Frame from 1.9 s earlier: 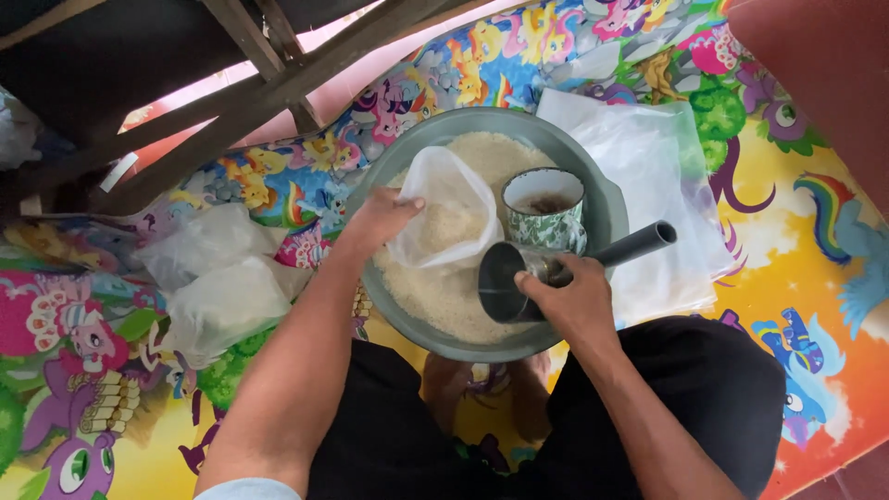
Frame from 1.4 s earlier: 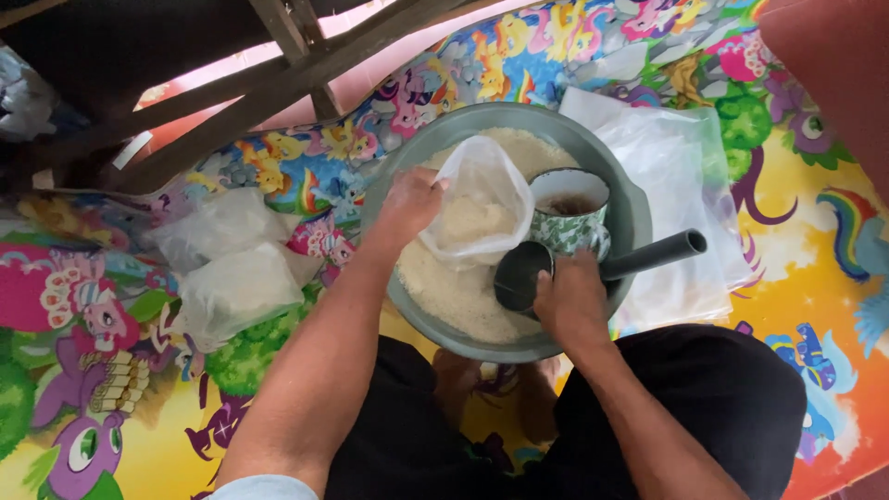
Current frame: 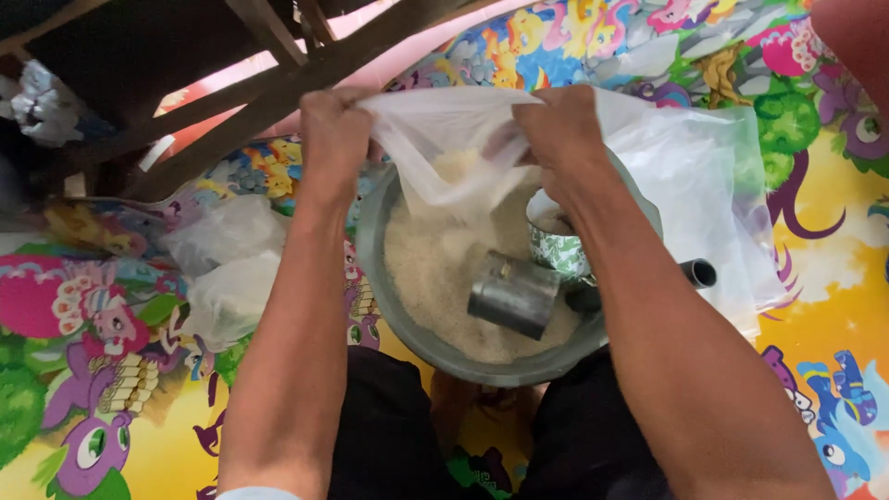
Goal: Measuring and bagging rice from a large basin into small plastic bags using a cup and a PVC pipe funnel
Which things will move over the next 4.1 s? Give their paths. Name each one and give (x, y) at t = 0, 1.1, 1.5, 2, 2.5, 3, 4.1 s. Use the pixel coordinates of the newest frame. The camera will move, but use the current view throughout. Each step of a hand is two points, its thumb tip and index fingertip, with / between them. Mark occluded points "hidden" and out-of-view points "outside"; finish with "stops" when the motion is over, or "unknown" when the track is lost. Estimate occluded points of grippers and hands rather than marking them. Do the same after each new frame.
metal measuring cup: (513, 293) (514, 279) (479, 279) (417, 238) (427, 245) (462, 241) (449, 247)
green and white patterned mug: (553, 233) (572, 223) (569, 222) (563, 195) (545, 239) (534, 261) (532, 272)
left hand: (363, 117)/(379, 100) (478, 250)/(467, 247) (465, 275)/(464, 273) (430, 254)/(418, 256) (442, 287)/(399, 275) (477, 289)/(457, 287) (418, 250)/(414, 238)
right hand: (514, 116)/(512, 110) (581, 226)/(608, 228) (574, 216)/(602, 228) (544, 235)/(552, 243) (537, 279)/(540, 295) (525, 309)/(540, 313) (548, 280)/(569, 295)

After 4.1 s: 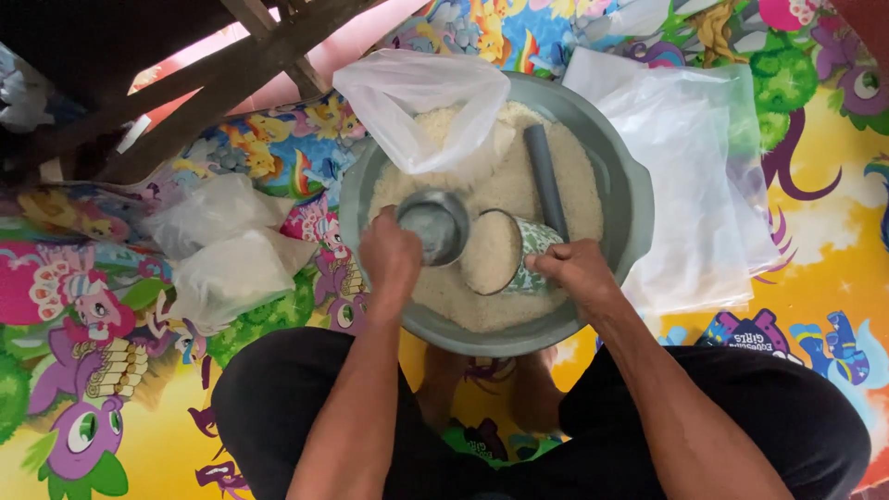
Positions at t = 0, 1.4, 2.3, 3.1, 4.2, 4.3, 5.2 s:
metal measuring cup: (431, 229) (494, 248) stops
green and white patterned mug: (511, 253) (577, 205) (590, 207) (588, 199) (585, 192) (586, 188) (572, 178)
left hand: (399, 232)/(395, 220) (475, 261)/(464, 244) (434, 285)/(433, 279) (444, 285)/(443, 287) (435, 296)/(439, 290) stops
right hand: (530, 262)/(552, 277) (613, 226)/(646, 246) (609, 221)/(645, 244) (612, 219)/(640, 237) (612, 219)/(629, 216) (613, 215)/(632, 216) (585, 223)/(608, 220)

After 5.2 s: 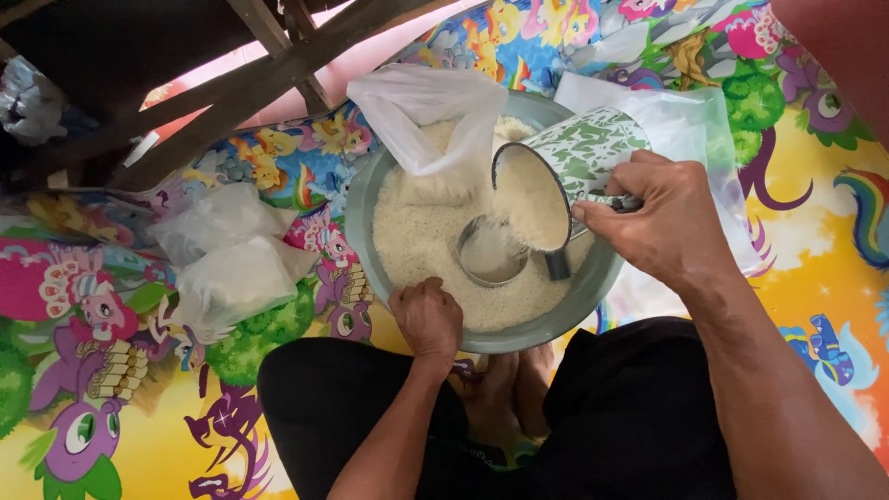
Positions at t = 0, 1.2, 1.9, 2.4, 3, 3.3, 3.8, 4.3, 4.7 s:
right hand: (582, 213)/(603, 210) (577, 205)/(608, 211) (578, 191)/(615, 210) (581, 218)/(596, 207) (576, 229)/(604, 228) (575, 230)/(602, 228) (577, 229)/(602, 229) (575, 231)/(599, 230) (569, 237)/(604, 242)

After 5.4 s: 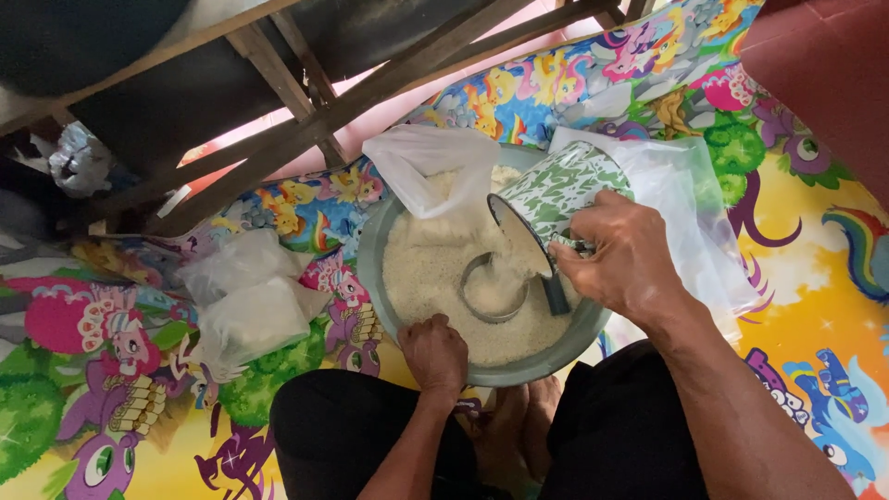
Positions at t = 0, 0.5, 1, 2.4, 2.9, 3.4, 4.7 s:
green and white patterned mug: (558, 203) (552, 203) (554, 206) (545, 217) (545, 209) (547, 205) (547, 194)
right hand: (556, 240)/(589, 258) (550, 246)/(586, 263) (559, 257)/(581, 257) (541, 262)/(571, 263) (537, 264)/(569, 273) (552, 266)/(579, 276) (538, 247)/(564, 264)

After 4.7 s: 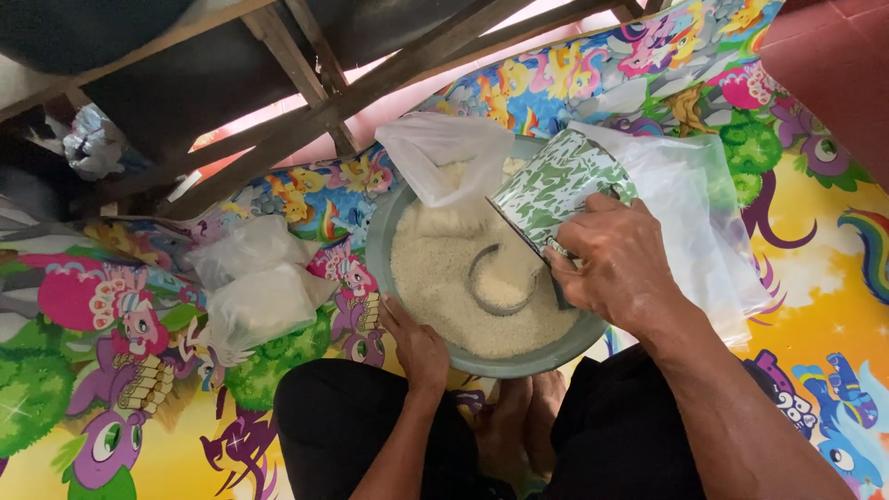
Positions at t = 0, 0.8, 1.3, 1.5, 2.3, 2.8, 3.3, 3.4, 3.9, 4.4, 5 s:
green and white patterned mug: (560, 193) (557, 194) (544, 203) (537, 199) (545, 196) (551, 191) (715, 159) (722, 189) (654, 295) (657, 288) (657, 288)
dark gray PVC pipe: (561, 296) (561, 296) (561, 296) (561, 296) (561, 296) (561, 296) (561, 296) (561, 296) (561, 296) (561, 296) (541, 229)
right hand: (549, 247)/(575, 265) (550, 250)/(570, 266) (540, 259)/(561, 277) (534, 258)/(554, 276) (537, 257)/(552, 269) (547, 255)/(559, 271) (754, 216)/(763, 242) (752, 235)/(748, 260) (731, 322)/(731, 323) (726, 262)/(707, 231) (549, 269)/(560, 260)

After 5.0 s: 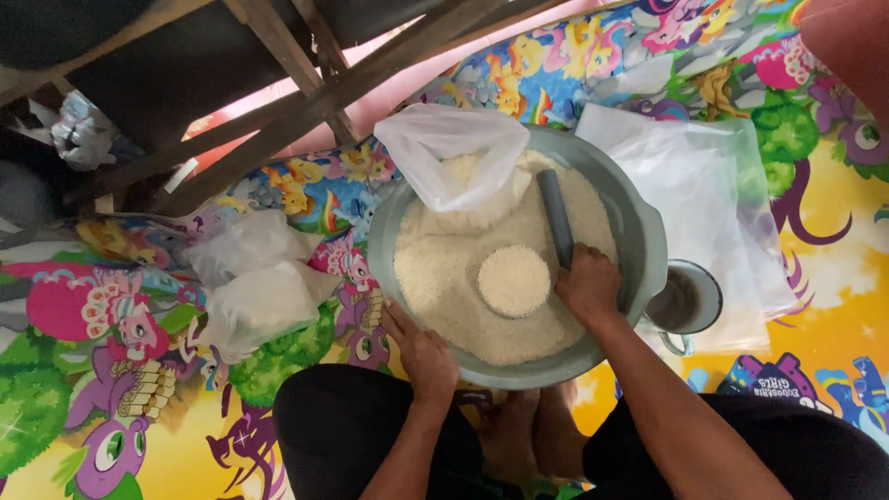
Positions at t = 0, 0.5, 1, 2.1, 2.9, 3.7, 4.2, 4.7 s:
dark gray PVC pipe: (558, 229) (540, 234) (582, 211) (551, 254) (522, 258) (507, 269) (501, 276) (501, 284)
right hand: (564, 267)/(576, 258) (562, 272)/(563, 248) (576, 252)/(590, 235) (544, 296)/(571, 275) (528, 300)/(546, 275) (527, 309)/(536, 282) (529, 314)/(531, 287) (534, 316)/(530, 291)

